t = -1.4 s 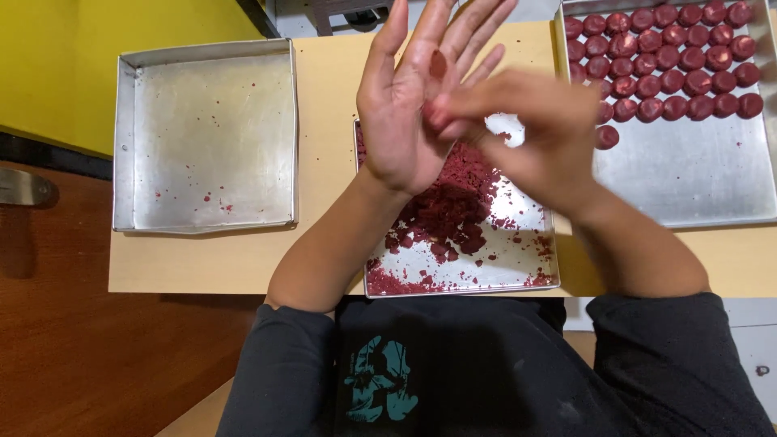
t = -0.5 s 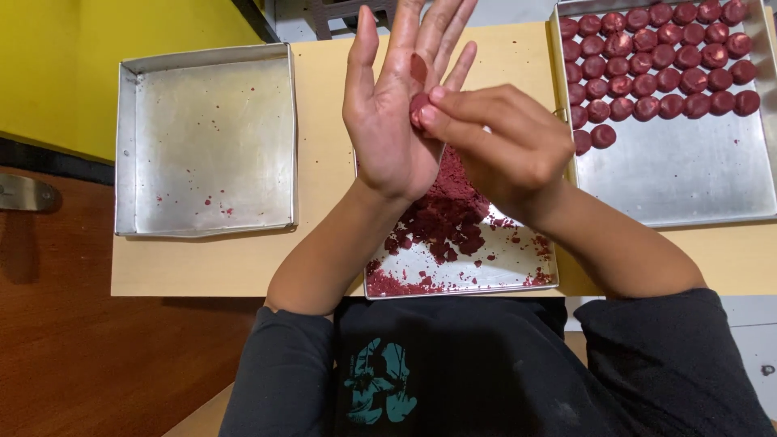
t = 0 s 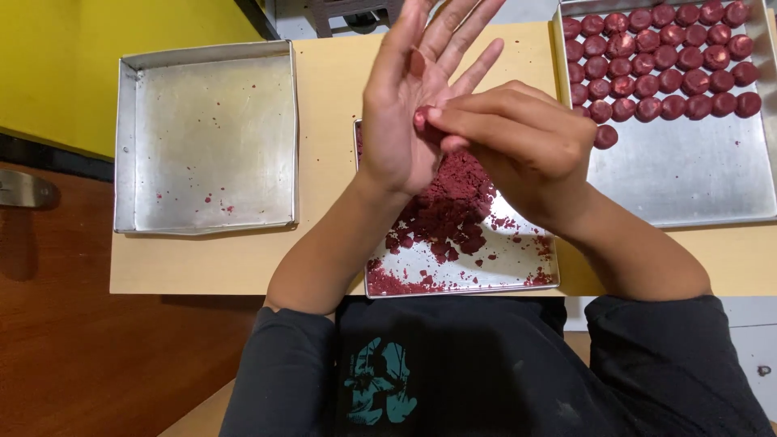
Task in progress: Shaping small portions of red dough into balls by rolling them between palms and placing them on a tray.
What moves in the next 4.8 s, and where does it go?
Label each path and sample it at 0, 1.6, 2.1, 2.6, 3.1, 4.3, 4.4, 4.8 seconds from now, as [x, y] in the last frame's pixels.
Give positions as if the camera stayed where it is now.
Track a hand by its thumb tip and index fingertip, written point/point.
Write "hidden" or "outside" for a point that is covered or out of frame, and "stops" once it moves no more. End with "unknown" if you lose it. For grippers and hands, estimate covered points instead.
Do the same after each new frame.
red dough ball: [425, 120] hidden hidden hidden hidden [435, 144] [443, 127] hidden
left hand: [406, 13]/outside [442, 49]/[514, 14] [437, 41]/[507, 14] [436, 90]/[498, 21] [428, 45]/[491, 13] [410, 49]/outside [414, 33]/outside [465, 68]/[522, 52]
right hand: [444, 126]/[432, 115] [454, 123]/[488, 7] [441, 188]/[470, 32] [414, 146]/[455, 83] [413, 287]/[390, 175] [432, 152]/[436, 126] [455, 150]/[442, 85] [438, 181]/[444, 42]

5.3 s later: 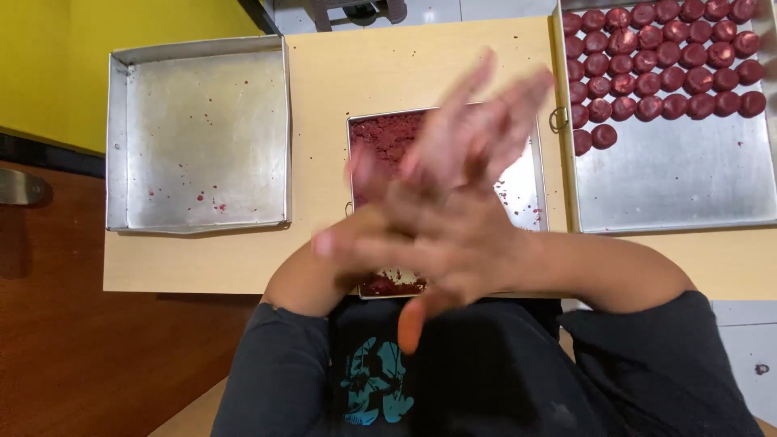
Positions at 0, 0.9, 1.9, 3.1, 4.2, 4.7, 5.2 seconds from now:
red dough ball: hidden hidden hidden hidden [439, 151] [409, 138] [413, 141]
left hand: [446, 77]/[520, 61] [450, 57]/[535, 44] [416, 121]/[481, 51] [410, 24]/[518, 19] [403, 26]/outside [375, 15]/outside [370, 15]/outside
right hand: [408, 327]/[352, 206] [449, 261]/[435, 62] [449, 273]/[401, 109] [420, 280]/[375, 148] [439, 157]/[436, 132] [445, 157]/[406, 129] [492, 196]/[436, 118]

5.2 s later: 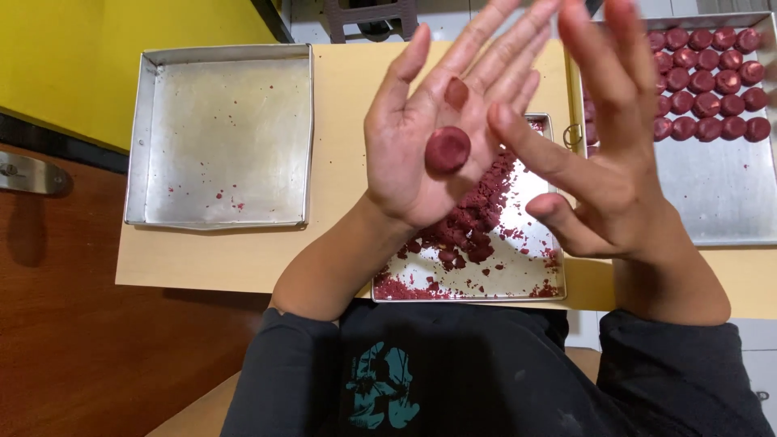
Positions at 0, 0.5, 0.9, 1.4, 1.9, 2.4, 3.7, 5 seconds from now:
red dough ball: [447, 149] [464, 161] [446, 155] [448, 155] [440, 150] [454, 159] [511, 165] [641, 152]
left hand: [422, 31]/outside [438, 38]/[524, 1] [419, 28]/outside [412, 25]/outside [395, 19]/outside [413, 24]/outside [400, 33]/outside [431, 121]/[447, 103]
right hand: [524, 203]/[471, 129] [462, 160]/[466, 132] [491, 260]/[436, 143] [515, 235]/[440, 135] [485, 257]/[424, 145] [522, 259]/[460, 132] [510, 182]/[528, 146] [573, 181]/[564, 142]

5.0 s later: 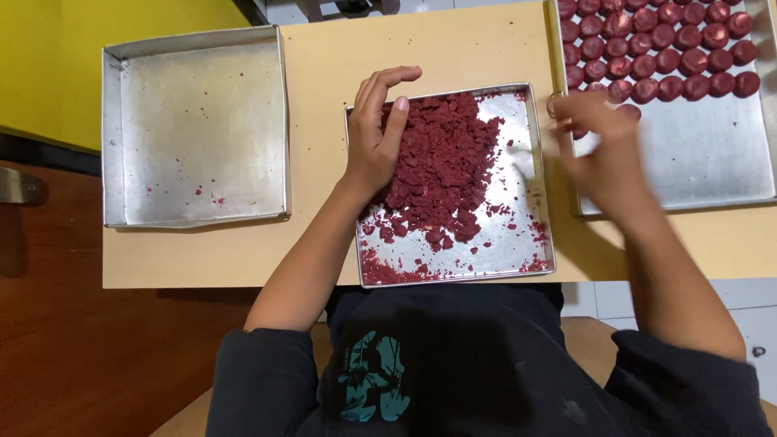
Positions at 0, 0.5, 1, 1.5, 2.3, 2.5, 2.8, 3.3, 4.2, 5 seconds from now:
red dough portion: hidden [396, 192] [475, 127] [472, 150] [455, 145] [457, 152] [473, 130] [478, 144] [479, 130] [486, 124]
left hand: [401, 97]/[418, 78] [366, 110]/[402, 72] [467, 170]/[456, 98] [475, 168]/[469, 115] [458, 150]/[457, 124] [459, 155]/[460, 133] [447, 152]/[444, 114] [452, 172]/[449, 152] [461, 173]/[450, 157] [460, 175]/[459, 150]
right hand: [556, 151]/[544, 111] [394, 200]/[376, 175] [468, 147]/[463, 106] [464, 150]/[461, 134] [465, 152]/[453, 139] [476, 152]/[468, 145] [486, 139]/[478, 107] [471, 144]/[465, 139] [475, 136]/[463, 119] [485, 133]/[475, 100]

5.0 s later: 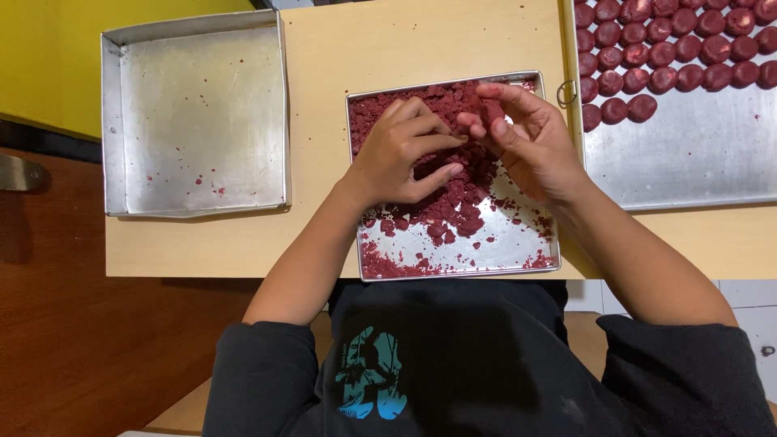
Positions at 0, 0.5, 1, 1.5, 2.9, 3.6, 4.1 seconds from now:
red dough portion: [492, 115] [503, 120] [491, 116] [475, 122] [438, 86] hidden hidden
left hand: [463, 169]/[463, 143] [463, 168]/[465, 143] [426, 134]/[453, 113] [410, 103]/[428, 57] outside [428, 67]/[455, 27] [410, 44]/outside
right hand: [490, 125]/[480, 90] [492, 130]/[487, 110] [492, 129]/[477, 92] [492, 128]/[462, 98] [474, 70]/[436, 65] [445, 98]/outside [413, 160]/[408, 75]

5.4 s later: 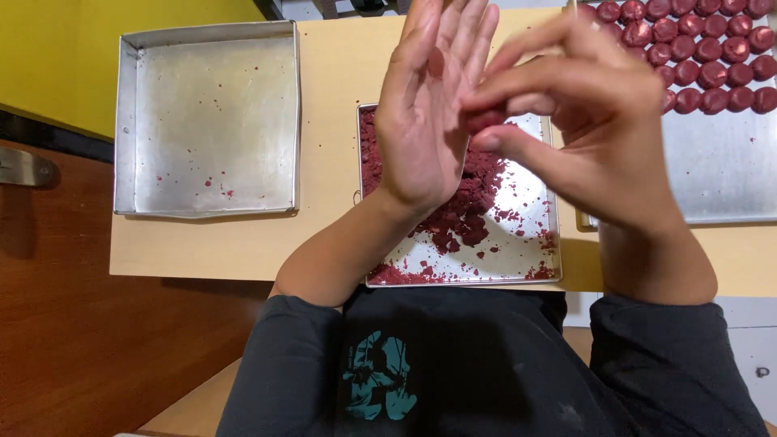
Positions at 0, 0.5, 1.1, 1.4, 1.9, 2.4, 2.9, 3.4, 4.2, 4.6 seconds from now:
red dough portion: [484, 119] [461, 117] [461, 131] hidden hidden hidden hidden hidden hidden hidden
left hand: [421, 27]/outside [452, 3]/outside [464, 1]/outside [417, 166]/[504, 6] [471, 94]/[553, 4] [481, 34]/[564, 34] [481, 69]/[518, 40] [442, 24]/[529, 23] [477, 72]/[555, 86] [446, 42]/[544, 48]
right hand: [468, 137]/[471, 93] [482, 102]/[465, 90] [461, 126]/[442, 128] [513, 182]/[501, 5] [469, 210]/[449, 35] [420, 315]/[359, 197] [440, 235]/[410, 81] [453, 252]/[399, 101] [443, 300]/[376, 203] [448, 279]/[385, 161]

